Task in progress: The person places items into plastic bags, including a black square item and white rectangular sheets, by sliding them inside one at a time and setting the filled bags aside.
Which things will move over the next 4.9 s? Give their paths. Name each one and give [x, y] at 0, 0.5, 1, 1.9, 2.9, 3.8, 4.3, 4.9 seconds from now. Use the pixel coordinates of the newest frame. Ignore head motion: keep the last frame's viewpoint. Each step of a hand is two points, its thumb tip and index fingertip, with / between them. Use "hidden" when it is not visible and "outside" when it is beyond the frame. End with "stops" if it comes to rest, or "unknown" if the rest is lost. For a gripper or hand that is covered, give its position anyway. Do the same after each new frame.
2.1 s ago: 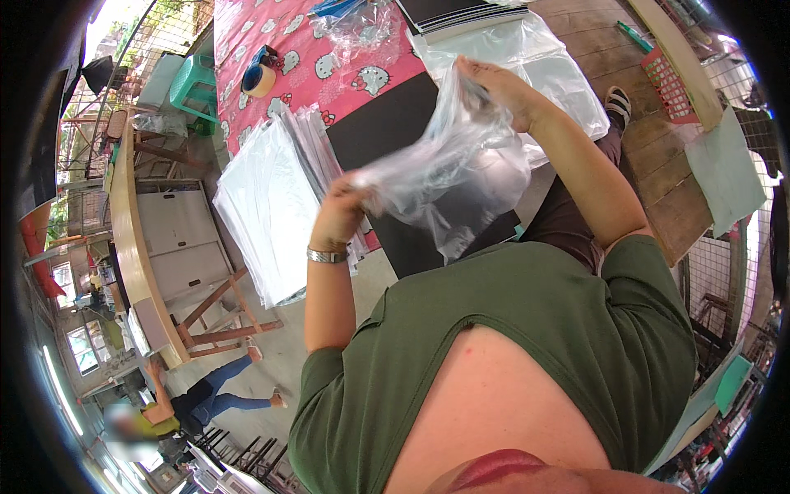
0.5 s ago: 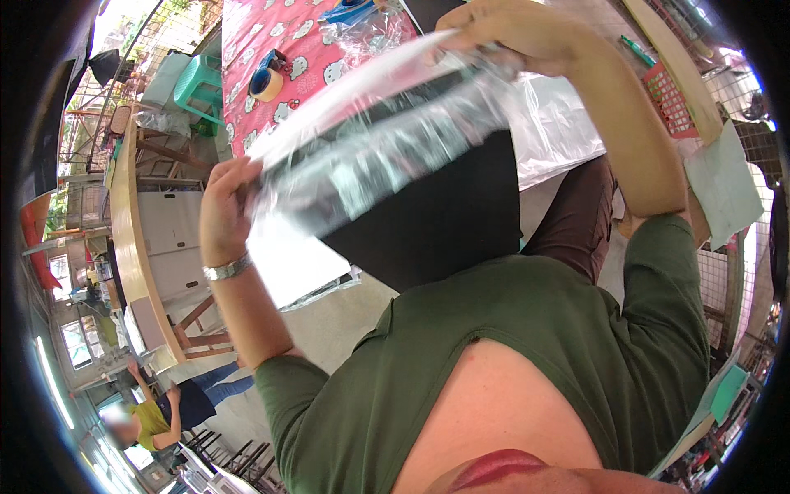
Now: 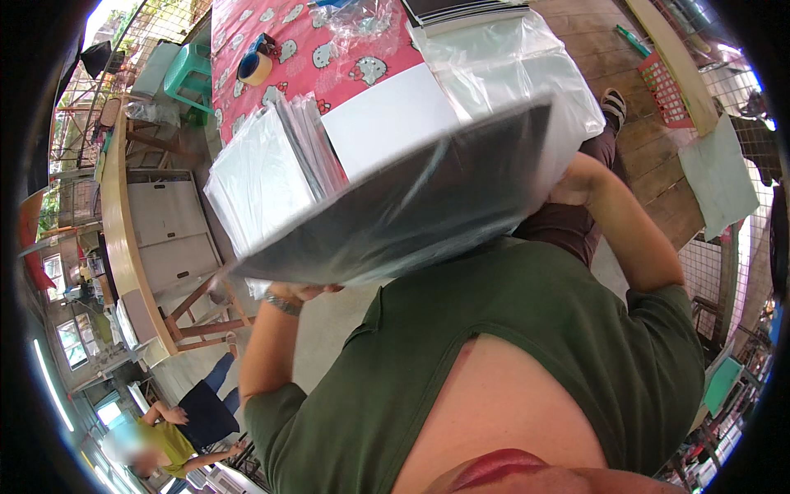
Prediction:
clear plastic bag: [420, 198] [405, 176] [411, 174] [278, 186] [284, 192] stops
black sheet: [413, 201] [406, 178] [413, 172] [278, 189] [288, 187] stops
clear plastic bag: hidden hidden hidden [509, 100] [514, 106] [483, 173] [491, 177] [487, 185]
left hand: [336, 248]/[341, 247] [389, 276]/[393, 280] [388, 259]/[382, 257] [252, 269]/[244, 264] [489, 99]/[484, 92] [422, 121]/[426, 102] [438, 135]/[433, 115] [434, 126]/[420, 129]
right hand: [527, 174]/[501, 164] [522, 226]/[516, 221] [501, 223]/[518, 218] [497, 145]/[504, 123] [508, 105]/[516, 98] [486, 95]/[489, 97] [467, 82]/[456, 91] [454, 108]/[457, 114]

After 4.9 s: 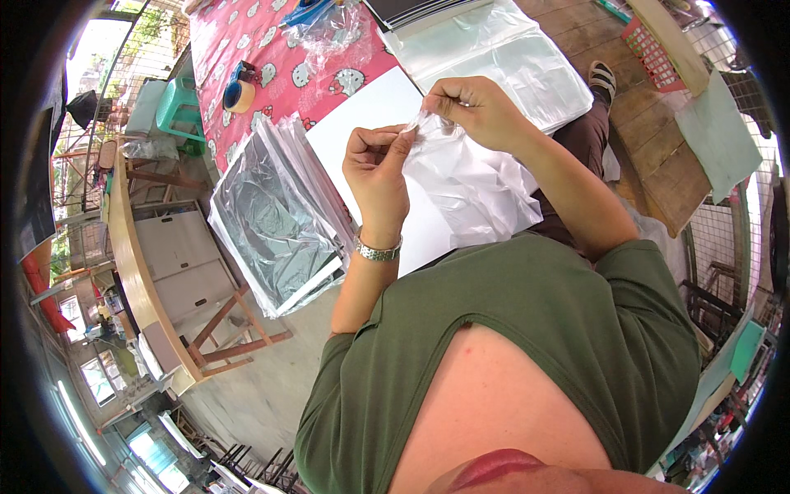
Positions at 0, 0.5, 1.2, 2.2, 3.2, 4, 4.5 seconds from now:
clear plastic bag: [469, 183] [466, 196] [394, 174] [364, 114] [352, 160] [399, 184] [310, 182]
white sheet: [413, 191] [413, 191] [413, 191] [413, 191] [376, 188] [399, 185] [309, 183]
left hand: [408, 131]/[395, 136] [384, 158]/[393, 147] [305, 192]/[321, 172] [287, 145]/[301, 139] [272, 227]/[286, 214] [401, 289]/[404, 295] [279, 299]/[282, 297]
right hand: [425, 109]/[431, 114] [434, 177]/[435, 181] [459, 104]/[460, 107] [416, 63]/[399, 61] [442, 96]/[421, 98] [514, 217]/[509, 212] [489, 138]/[495, 128]

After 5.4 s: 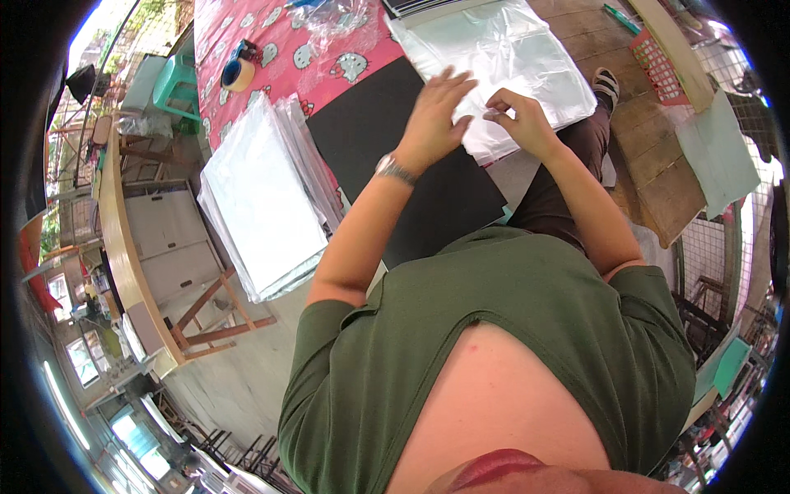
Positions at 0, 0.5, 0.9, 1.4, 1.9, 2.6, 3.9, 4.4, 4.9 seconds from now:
clear plastic bag: [506, 74] [503, 88] [494, 92] [411, 200] [459, 142] [392, 134] [365, 82] [328, 78] [372, 155]
black sheet: [413, 173] [413, 173] [413, 173] [413, 173] [413, 173] [413, 173] [413, 173] [391, 159] [380, 183]
left hand: [466, 113]/[470, 91] [497, 82]/[491, 74] [464, 83]/[462, 82] [301, 172]/[333, 168] [375, 206]/[379, 195] [291, 169]/[306, 156] [307, 115]/[311, 119] [264, 110]/[270, 113] [252, 189]/[264, 182]
right hand: [492, 113]/[494, 107] [512, 79]/[514, 67] [512, 71]/[507, 64] [484, 168]/[466, 170] [480, 52]/[461, 42] [467, 78]/[444, 80] [409, 58]/[411, 54] [398, 33]/[406, 31] [455, 65]/[421, 61]

